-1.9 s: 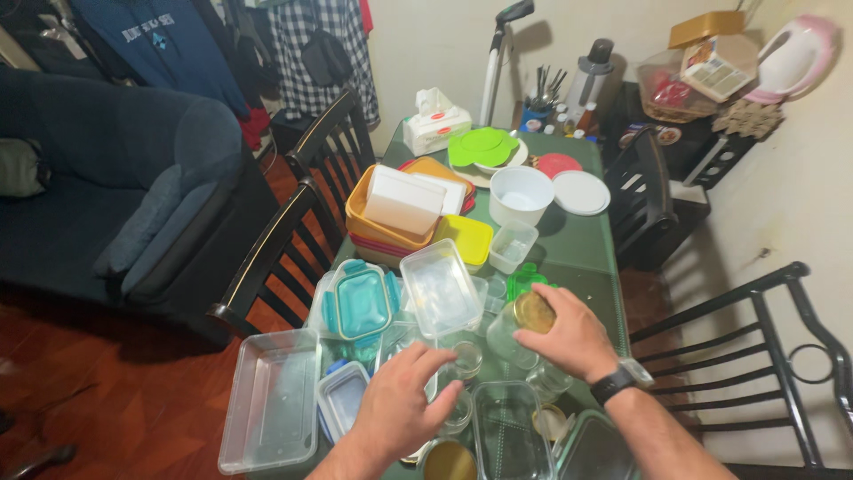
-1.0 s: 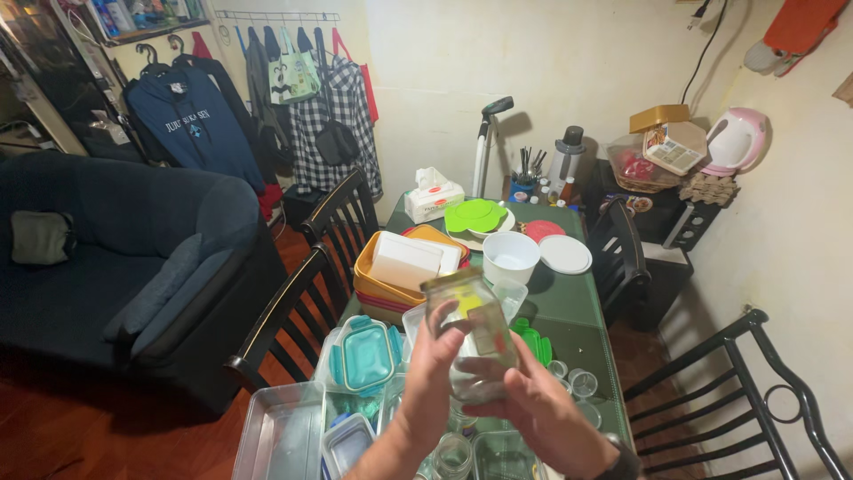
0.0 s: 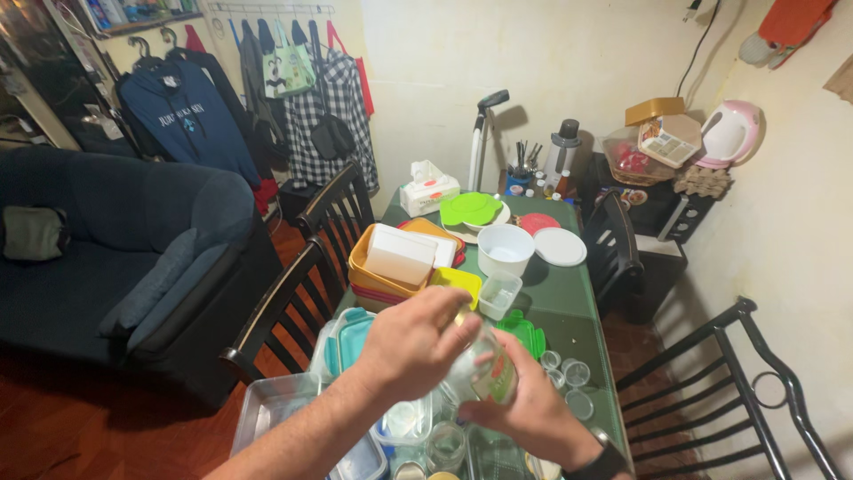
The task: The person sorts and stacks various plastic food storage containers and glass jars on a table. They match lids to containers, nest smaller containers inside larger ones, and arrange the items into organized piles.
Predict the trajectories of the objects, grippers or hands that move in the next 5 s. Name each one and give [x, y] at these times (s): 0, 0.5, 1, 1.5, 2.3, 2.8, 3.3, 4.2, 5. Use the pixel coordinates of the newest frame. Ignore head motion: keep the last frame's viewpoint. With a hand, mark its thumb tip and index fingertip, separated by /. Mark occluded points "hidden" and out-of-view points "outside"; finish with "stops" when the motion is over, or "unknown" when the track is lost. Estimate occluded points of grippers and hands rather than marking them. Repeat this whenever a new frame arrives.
glass jar with green label: [482, 373] [492, 350] [494, 338] [504, 386] [494, 400] stops
gold jar lid with white inside: [460, 320] [404, 332] [430, 334] [397, 386] outside outside outside stops
large clear glass jar: outside outside outside outside outside outside outside [495, 376] [489, 384]
gold jar lid: outside outside outside outside outside outside [449, 439] [472, 310] [452, 371]
left hand: [470, 321]/[464, 305] [366, 301]/[424, 300] [395, 311]/[436, 304] [372, 356]/[407, 364] outside outside/[422, 476] outside [500, 326]/[486, 297] [470, 332]/[458, 345]
right hand: [464, 413]/[476, 336] [473, 396]/[505, 315] [486, 362]/[505, 305] [486, 398]/[520, 346] [488, 427]/[500, 373] [501, 414]/[517, 350] [506, 423]/[515, 366] [499, 383]/[473, 326] [483, 424]/[491, 332]

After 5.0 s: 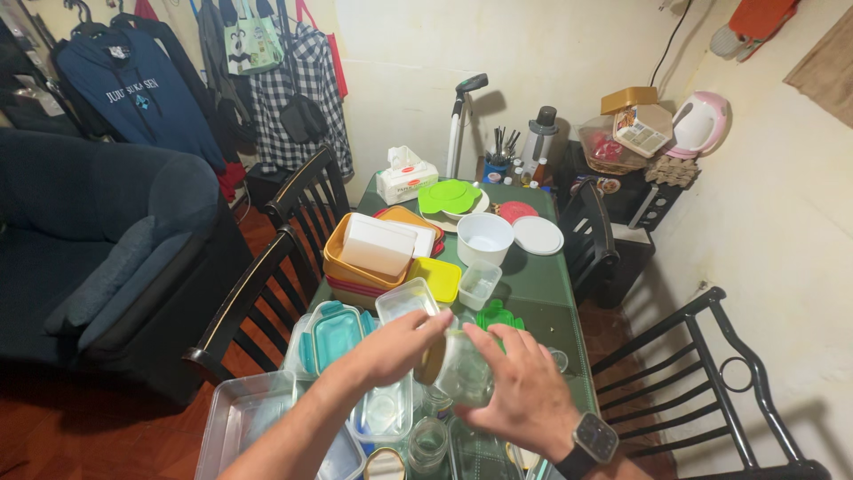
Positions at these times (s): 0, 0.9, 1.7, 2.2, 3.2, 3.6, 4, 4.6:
large clear glass jar: [467, 369] [477, 364] [506, 412] [486, 479] outside outside outside outside
gold jar lid: [431, 357] [435, 335] [426, 469] outside hidden hidden outside outside
large clear rectangular plastic container: [249, 424] [249, 424] [249, 424] [249, 424] [249, 424] [249, 424] [249, 424] [252, 463]
left hand: [449, 318]/[437, 331] [456, 348]/[446, 322] outside outside outside outside [354, 371]/[350, 358] [220, 442]/[202, 437]
right hand: [461, 408]/[469, 318] [469, 403]/[483, 314] [512, 430]/[516, 377] outside/[495, 439] outside outside [477, 429]/[475, 389] [314, 375]/[312, 366]

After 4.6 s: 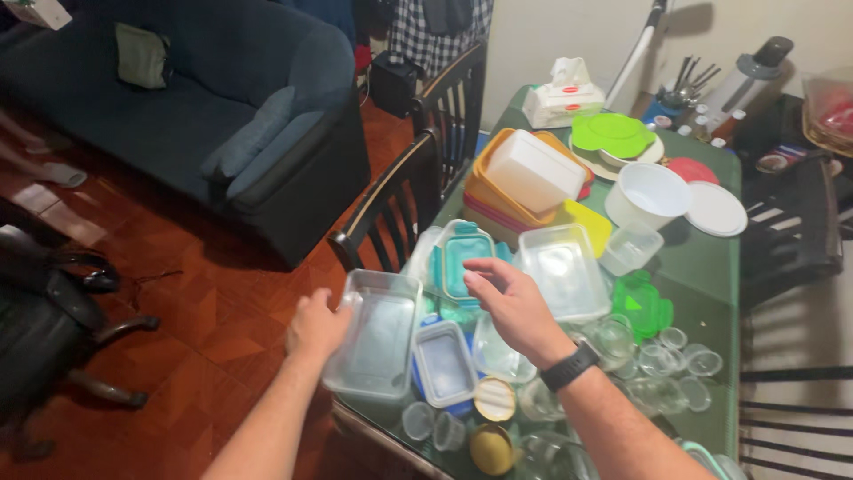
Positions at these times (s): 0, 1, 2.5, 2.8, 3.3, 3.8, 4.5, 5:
large clear rectangular plastic container: [375, 335] [576, 289] outside outside [833, 231] [757, 209] [692, 221] [710, 214]
left hand: [349, 307]/[330, 296] [513, 292]/[495, 262] [797, 327]/[751, 310] [820, 284]/[752, 272] [837, 293]/[764, 279] [766, 249]/[716, 244] [713, 247]/[679, 254] [679, 277]/[660, 284]
right hand: [467, 280]/[460, 268] [616, 318]/[619, 296] outside outside outside [774, 235]/[769, 238] [716, 245]/[710, 246] [739, 236]/[716, 232]

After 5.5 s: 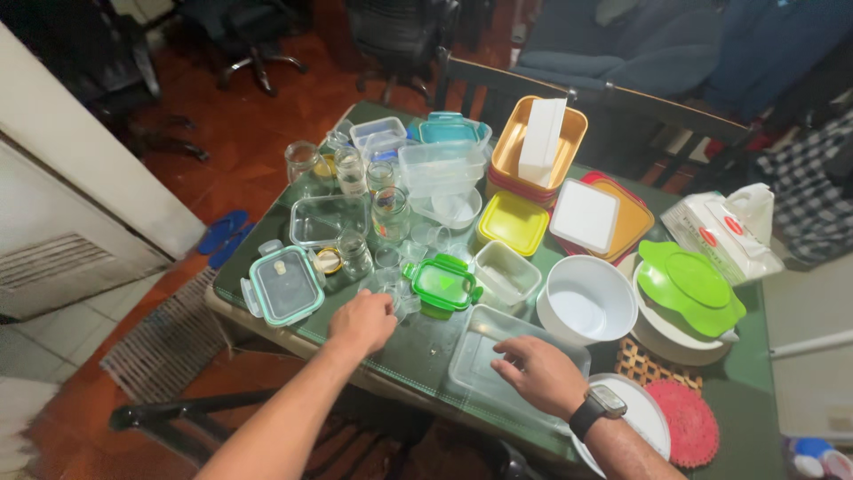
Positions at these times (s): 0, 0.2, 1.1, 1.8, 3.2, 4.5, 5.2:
small clear lidded sauce cup: [397, 309] [453, 322] [567, 269] [557, 249] [482, 349] stops
small clear lidded sauce cup: hidden hidden hidden hidden [384, 274] [400, 287] [528, 244]
left hand: [389, 318]/[388, 313] [448, 335]/[444, 326] [544, 270]/[556, 253] [561, 249]/[552, 218] [446, 323]/[441, 322] [401, 290]/[397, 286] [491, 182]/[498, 178]
right hand: [493, 364]/[494, 350] [491, 357]/[485, 305] [564, 283]/[544, 268] [576, 248]/[552, 235] [487, 353]/[487, 351] [468, 310]/[472, 301] [554, 262]/[539, 240]

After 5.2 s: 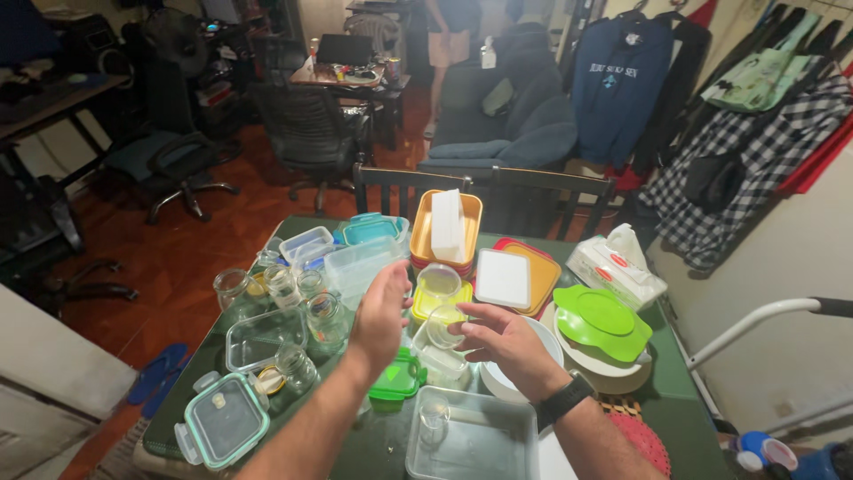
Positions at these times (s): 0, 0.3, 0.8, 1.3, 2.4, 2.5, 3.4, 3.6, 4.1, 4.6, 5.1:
small clear lidded sauce cup: [433, 421] [433, 421] [433, 421] [433, 421] [433, 421] [433, 421] [433, 423] [429, 401] [453, 348] [451, 338] [445, 347]
small clear lidded sauce cup: [444, 317] [463, 312] [459, 310] [464, 314] [472, 388] [474, 393] [465, 433] [459, 438] [455, 429] stops
left hand: [397, 272]/[408, 265] [444, 293]/[455, 293] [447, 308]/[452, 300] [456, 316]/[452, 294] [462, 377]/[459, 362] [456, 388]/[446, 372] [439, 422]/[431, 415] [432, 409]/[424, 402] [453, 363]/[425, 319] [449, 353]/[444, 309] [441, 362]/[437, 325]
right hand: [470, 327]/[458, 309] [490, 324]/[477, 304] [483, 311]/[468, 296] [479, 320]/[469, 299] [479, 367]/[470, 377] [484, 378]/[478, 388] [475, 419]/[477, 424] [467, 415]/[475, 408] [468, 349]/[459, 330] [464, 362]/[454, 311] [462, 363]/[443, 323]

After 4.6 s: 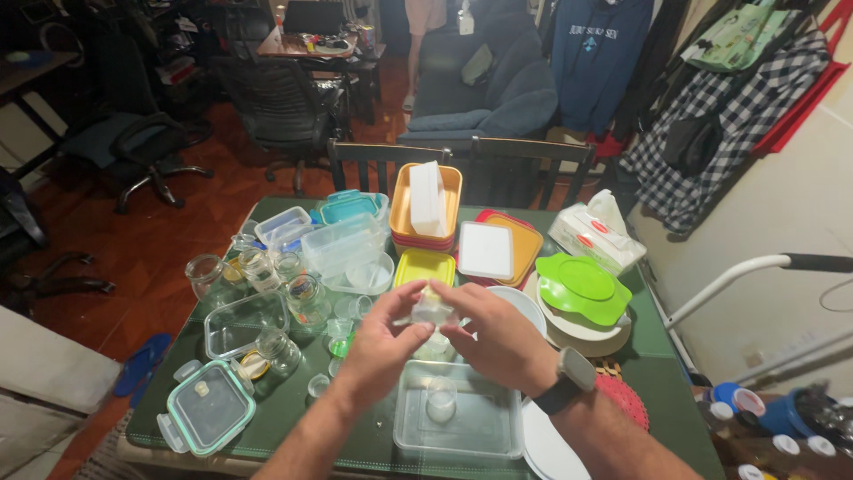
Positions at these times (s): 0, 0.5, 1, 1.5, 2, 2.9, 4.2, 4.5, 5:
small clear lidded sauce cup: [432, 312] [426, 322] [426, 324] [425, 335] [421, 375] hidden [401, 383] stops
left hand: [430, 327]/[423, 283] [422, 336]/[416, 299] [427, 334]/[420, 294] [423, 340]/[421, 313] [414, 382]/[402, 363] [411, 384]/[415, 377] [346, 364]/[339, 344] [332, 332]/[333, 324] [344, 359]/[337, 351]
right hand: [445, 335]/[433, 284] [444, 336]/[422, 296] [439, 340]/[433, 299] [439, 346]/[434, 310] [456, 397]/[447, 369] [468, 420]/[463, 391] [439, 406]/[431, 372] [419, 401]/[408, 367] [392, 334]/[392, 309]

